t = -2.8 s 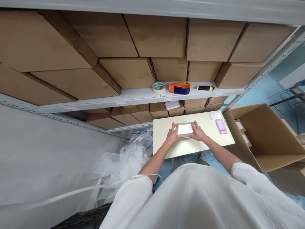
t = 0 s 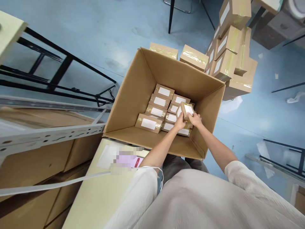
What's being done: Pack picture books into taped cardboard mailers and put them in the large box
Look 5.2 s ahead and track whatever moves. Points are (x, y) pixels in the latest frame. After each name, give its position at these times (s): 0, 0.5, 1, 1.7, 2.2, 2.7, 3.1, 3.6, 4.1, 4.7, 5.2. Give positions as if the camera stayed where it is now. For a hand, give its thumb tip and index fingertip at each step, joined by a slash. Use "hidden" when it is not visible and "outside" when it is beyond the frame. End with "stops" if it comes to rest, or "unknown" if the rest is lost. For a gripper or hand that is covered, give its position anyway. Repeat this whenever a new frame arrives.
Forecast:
small taped cardboard mailer: (186, 113) (195, 105) (195, 105) (194, 103) (196, 104) (196, 104) (196, 104) (196, 104) (196, 104) hidden hidden
white shipping label: (189, 110) (195, 102) (196, 102) hidden hidden hidden hidden hidden hidden hidden hidden
right hand: (188, 114)/(192, 115) (192, 110)/(194, 108) (191, 109)/(194, 106) (191, 112)/(193, 106) (187, 116)/(188, 113) unknown

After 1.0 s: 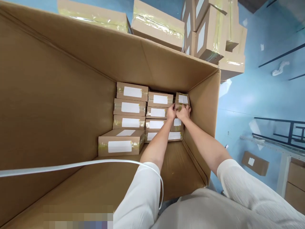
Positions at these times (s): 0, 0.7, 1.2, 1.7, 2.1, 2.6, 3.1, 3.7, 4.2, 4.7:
left hand: (178, 107)/(177, 103) (175, 106)/(172, 102) (167, 112)/(166, 111) (157, 134)/(156, 127) (142, 174)/(137, 165) outside outside outside outside outside
right hand: (177, 110)/(181, 105) (178, 112)/(180, 104) (175, 120)/(175, 115) unknown

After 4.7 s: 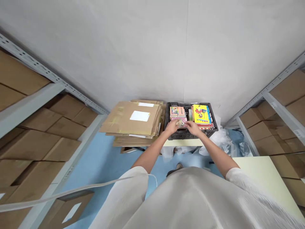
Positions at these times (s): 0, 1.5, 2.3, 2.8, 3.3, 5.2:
small pink picture book: (180, 122) (185, 114) (252, 159) (255, 177) (254, 178) (255, 175)
left hand: (178, 125)/(180, 121) (184, 118)/(186, 114) (249, 162)/(254, 163) (251, 178)/(255, 181) (248, 174)/(252, 176) (254, 174)/(254, 172)
right hand: (187, 125)/(184, 124) (190, 119)/(187, 114) (255, 170)/(255, 163) (261, 189)/(260, 183) (254, 184)/(256, 182) unknown

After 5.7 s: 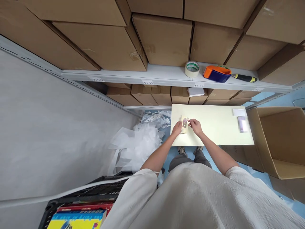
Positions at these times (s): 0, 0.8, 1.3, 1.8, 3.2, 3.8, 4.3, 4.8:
small pink picture book: (184, 125) (187, 127) (184, 125) (183, 125) (176, 111) stops
black and yellow utility knife: (244, 78) (244, 78) (244, 78) (244, 78) (244, 78) (244, 78) (240, 77) (244, 91)
left hand: (182, 121)/(183, 122) (185, 132)/(185, 126) (182, 125)/(182, 123) (181, 135)/(183, 129) (176, 123)/(177, 115) (198, 123)/(199, 115) (214, 127)/(213, 120) (217, 128)/(216, 123)
right hand: (190, 121)/(188, 122) (190, 129)/(191, 127) (188, 128)/(187, 128) (188, 134)/(184, 132) (182, 129)/(182, 117) (229, 104)/(227, 100) (244, 81)/(243, 77) (248, 97)/(246, 93)

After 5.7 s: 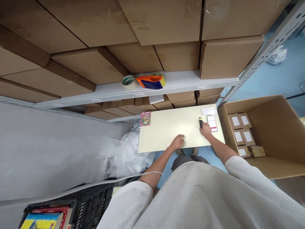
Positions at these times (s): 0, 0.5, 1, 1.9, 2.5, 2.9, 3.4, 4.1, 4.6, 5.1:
orange and blue tape dispenser: (151, 81) (151, 81) (151, 82) (170, 106) (192, 128) (194, 127) stops
left hand: (183, 140)/(185, 136) (179, 138)/(181, 134) (164, 133)/(167, 130) (166, 136)/(170, 133) (173, 144)/(176, 141) (174, 143)/(177, 140) (169, 143)/(171, 138) (142, 187)/(142, 180) (131, 186)/(130, 179) (126, 158)/(124, 155)
right hand: (201, 128)/(202, 125) (195, 120)/(196, 118) (156, 90)/(156, 82) (169, 116)/(172, 113) (190, 134)/(191, 132) (192, 133)/(193, 131) (180, 133)/(182, 130) (147, 169)/(148, 166) (132, 170)/(132, 168) (125, 150)/(124, 150)

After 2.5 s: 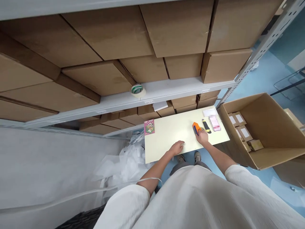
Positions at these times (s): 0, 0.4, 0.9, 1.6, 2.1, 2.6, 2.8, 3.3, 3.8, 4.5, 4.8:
translucent white wrapping sheet: hidden hidden hidden hidden hidden (120, 173) (120, 172) (118, 172) (114, 167) (158, 140) (166, 140)
left hand: (182, 147)/(185, 143) (184, 146)/(186, 142) (179, 146)/(180, 141) (158, 197)/(156, 189) (145, 199)/(142, 191) (132, 172)/(129, 169) (133, 169)/(130, 167) (128, 171)/(123, 169) (120, 171)/(111, 166) (165, 147)/(167, 145) (178, 143)/(179, 141)
right hand: (197, 134)/(197, 132) (198, 134)/(199, 132) (189, 134)/(189, 132) (162, 175)/(161, 172) (144, 181)/(143, 179) (129, 163)/(127, 163) (130, 161)/(128, 162) (127, 161)/(122, 163) (127, 159)/(122, 158) (171, 134)/(171, 133) (178, 130)/(177, 130)

